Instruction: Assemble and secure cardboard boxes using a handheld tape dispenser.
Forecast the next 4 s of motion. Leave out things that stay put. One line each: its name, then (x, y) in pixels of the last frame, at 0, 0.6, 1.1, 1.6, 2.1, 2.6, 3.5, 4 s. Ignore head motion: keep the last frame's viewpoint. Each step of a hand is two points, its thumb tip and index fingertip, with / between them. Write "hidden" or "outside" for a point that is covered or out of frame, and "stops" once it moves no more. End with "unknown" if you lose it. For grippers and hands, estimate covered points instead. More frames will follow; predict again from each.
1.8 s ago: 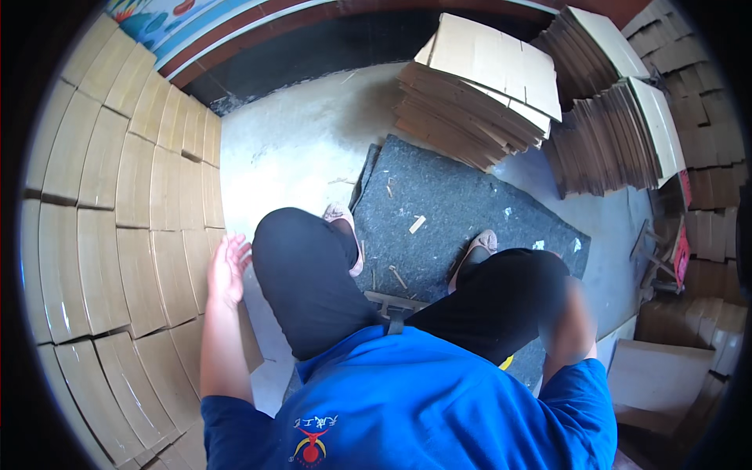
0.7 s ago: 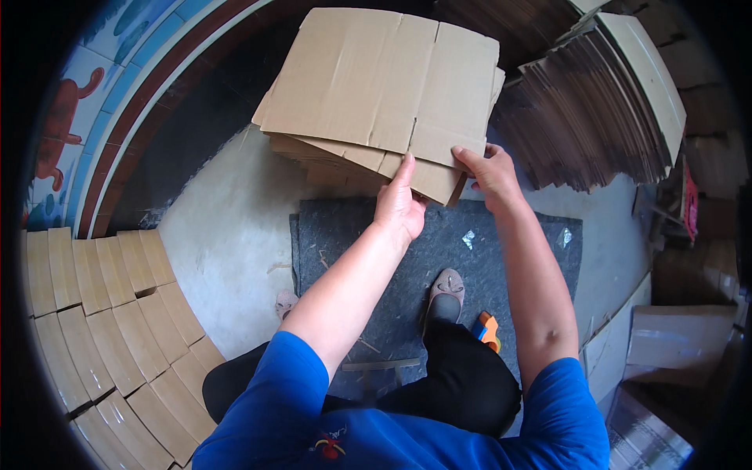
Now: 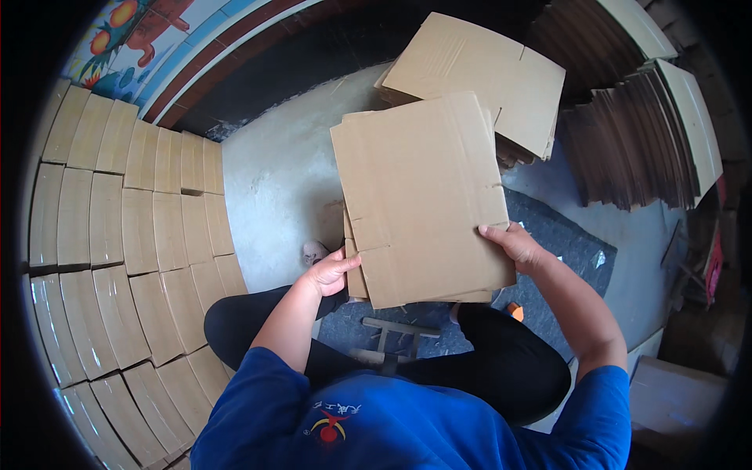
bundle of flattened cardboard boxes: (423, 202) (421, 229) (402, 256) stops
brown cardboard box: hidden hidden hidden hidden hidden (423, 230) (420, 254) (404, 249)
left hand: (360, 256)/(369, 242) (387, 253)/(373, 249) (420, 238)/(425, 241) outside (333, 252)/(334, 250) (363, 263)/(360, 258) (420, 268)/(419, 257) (372, 216)/(370, 215)
right hand: (480, 228)/(479, 226) (451, 266)/(463, 265) (462, 249)/(477, 231) (587, 266)/(591, 248) (432, 251)/(435, 252) (448, 294)/(461, 291) (423, 246)/(432, 231) (446, 282)/(461, 245)

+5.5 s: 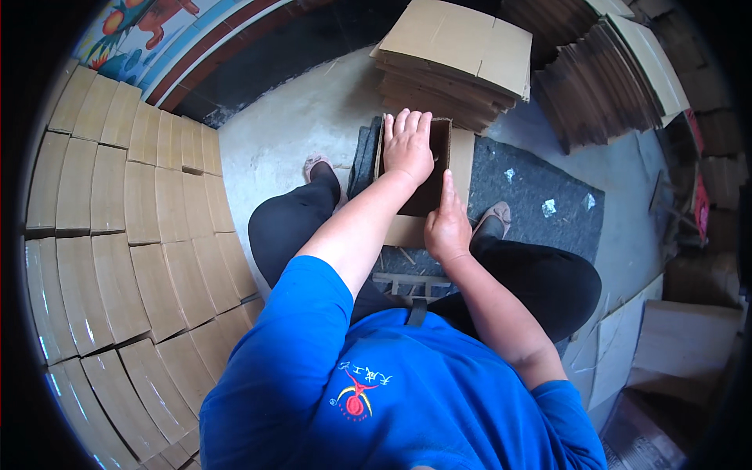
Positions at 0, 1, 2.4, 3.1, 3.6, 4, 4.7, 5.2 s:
brown cardboard box: (416, 176) (413, 175) (409, 170) (394, 173) (410, 170) (414, 165) (424, 172) (424, 172)
blue and orange tape dispenser: (512, 253) (512, 253) (512, 253) (509, 266) (540, 221) (544, 189) (486, 146) (483, 141)
left hand: (423, 141)/(427, 114) (412, 182)/(401, 158) (408, 190)/(405, 163) (395, 193)/(395, 169) (413, 195)/(406, 186) (420, 191)/(408, 192) (437, 119)/(446, 124) (371, 133)/(371, 141)
right hand: (438, 215)/(451, 172) (416, 206)/(417, 184) (667, 259)/(669, 242) (490, 270)/(498, 276) (544, 237)/(539, 232) (575, 189)/(553, 187) (503, 139)/(517, 157) (486, 128)/(510, 139)

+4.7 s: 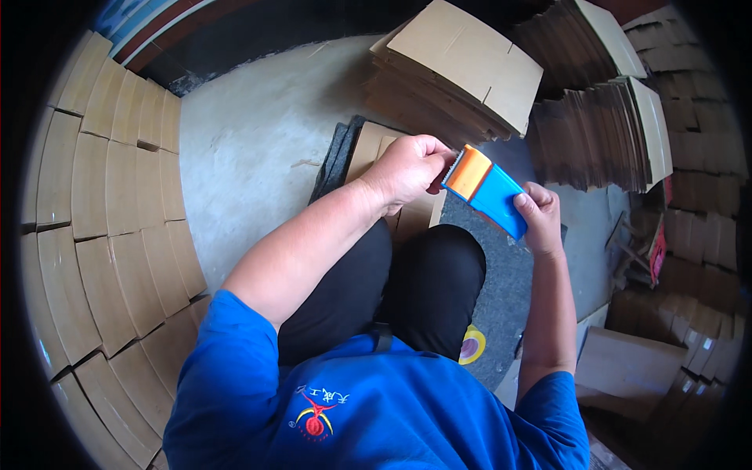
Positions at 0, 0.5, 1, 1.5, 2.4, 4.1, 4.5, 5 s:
brown cardboard box: (411, 194) (411, 194) (398, 199) (401, 195) (402, 190) (402, 220) stops
blue and orange tape dispenser: (488, 190) (473, 168) (462, 172) (469, 178) (460, 185) (438, 236) (453, 256) (451, 254)
left hand: (448, 154)/(456, 161) (359, 141)/(357, 149) (361, 177)/(355, 169) (435, 156)/(430, 159) (440, 160)/(442, 165) (384, 202)/(387, 203) (349, 209)/(347, 214) (341, 223)/(324, 212)
right hand: (513, 194)/(517, 211) (488, 167)/(507, 182) (475, 171)/(487, 183) (480, 177)/(492, 190) (462, 179)/(480, 189) (461, 230)/(471, 227) (464, 248)/(477, 249) (455, 248)/(466, 246)

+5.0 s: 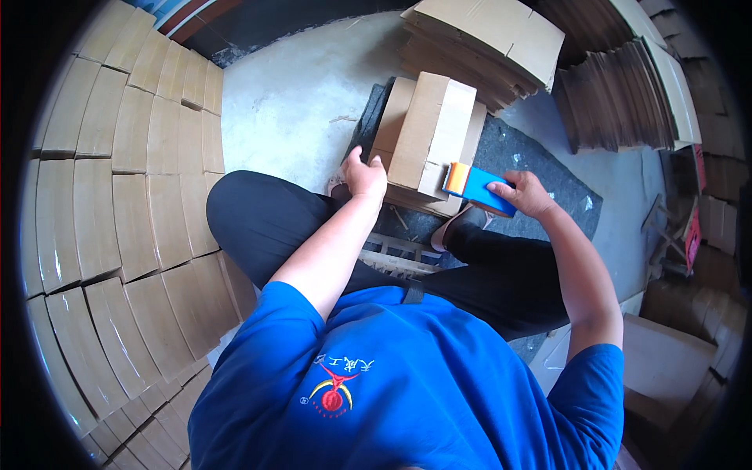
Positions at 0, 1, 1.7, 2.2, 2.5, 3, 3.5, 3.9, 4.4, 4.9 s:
brown cardboard box: (432, 137) (430, 138) (423, 134) (451, 146) (454, 145) (442, 144) (442, 144) (442, 144) (448, 143) (451, 145)
blue and orange tape dispenser: (479, 189) (462, 196) (389, 223) (524, 189) (549, 154) (489, 163) (465, 137) (446, 134) (452, 134) (539, 170)
left hand: (371, 164)/(355, 154) (441, 202)/(432, 147) (436, 93)/(434, 72) (399, 118)/(384, 123) (411, 115)/(397, 111) (436, 123)/(456, 139) (387, 109)/(385, 113) (387, 127)/(388, 130) (407, 116)/(393, 118) (398, 115)/(391, 119)
right hand: (483, 183)/(495, 187) (467, 194)/(482, 199) (392, 225)/(408, 216) (514, 182)/(517, 178) (555, 153)/(568, 149) (508, 165)/(513, 158) (474, 127)/(493, 132) (451, 127)/(472, 130) (453, 123)/(478, 131) (544, 165)/(555, 173)

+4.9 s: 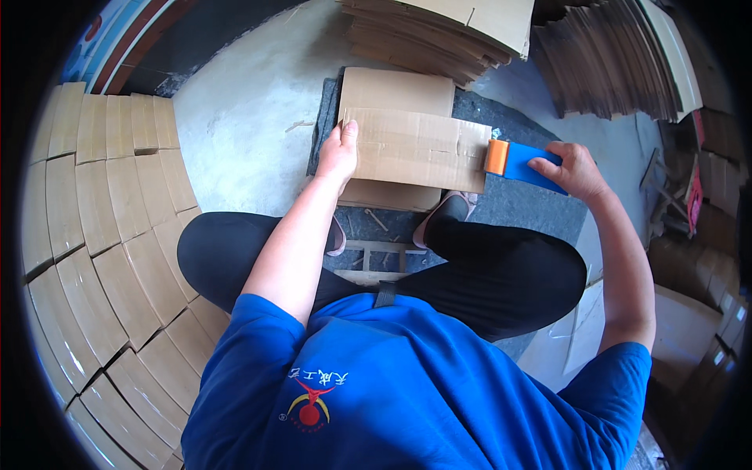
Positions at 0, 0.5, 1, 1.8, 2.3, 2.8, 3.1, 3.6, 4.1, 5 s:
brown cardboard box: (415, 150) (419, 151) (419, 148) (423, 149) (416, 153) (413, 116) (416, 115) (411, 114) (411, 116) (392, 132)
blue and orange tape dispenser: (523, 163) (518, 166) (547, 180) (490, 198) (511, 183) (494, 169) (497, 148) (471, 149) (477, 149) (473, 177)
left hand: (352, 121)/(348, 122) (470, 173)/(464, 132) (482, 179)/(487, 124) (477, 176)/(481, 162) (413, 154)/(395, 117) (390, 136)/(346, 94) (388, 129)/(339, 100) (381, 132)/(331, 101) (389, 169)/(349, 114) (374, 186)/(358, 182)
right hand: (527, 160)/(542, 163) (525, 167)/(540, 166) (553, 181)/(561, 182) (476, 186)/(472, 171) (490, 170)/(500, 156) (468, 145)/(494, 133) (487, 144)/(493, 98) (457, 136)/(488, 121) (464, 143)/(478, 127) (464, 169)/(466, 130)

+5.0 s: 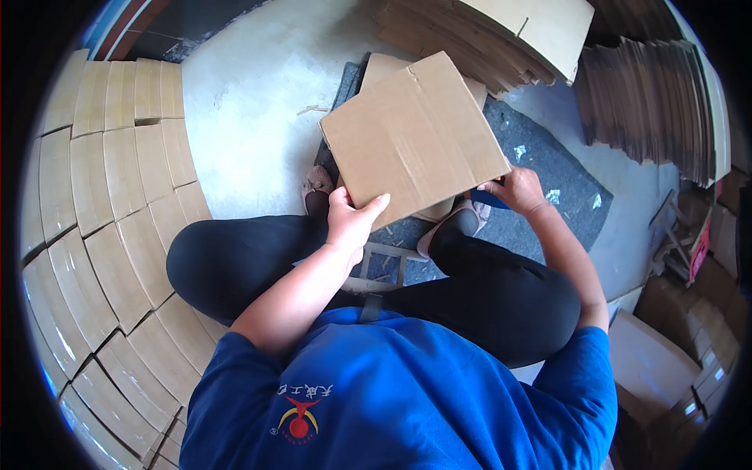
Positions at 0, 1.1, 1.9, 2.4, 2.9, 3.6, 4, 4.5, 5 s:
brown cardboard box: (412, 139) (211, 115) (194, 68) stops
brown cardboard box: hidden (414, 138) (414, 138) (414, 138) (411, 143) (439, 133) (446, 154) (465, 152) (405, 145)
blue and orange tape dispenser: (490, 197) (281, 115) (336, 125) (503, 156) (498, 187) (488, 166) (485, 198) (494, 211) (502, 223)
left hand: (385, 196)/(368, 187) (227, 135)/(237, 144) (194, 95)/(192, 106) (283, 61)/(294, 58) (356, 162)/(347, 155) (419, 178)/(408, 154) (455, 183)/(439, 171) (453, 172)/(444, 169) (369, 110)/(362, 117)
right hand: (482, 188)/(491, 146) (273, 103)/(284, 90) (341, 111)/(348, 104) (502, 153)/(513, 138) (506, 192)/(513, 181) (478, 171)/(491, 180) (449, 164)/(468, 173) (483, 163)/(487, 162) (452, 195)/(458, 199)

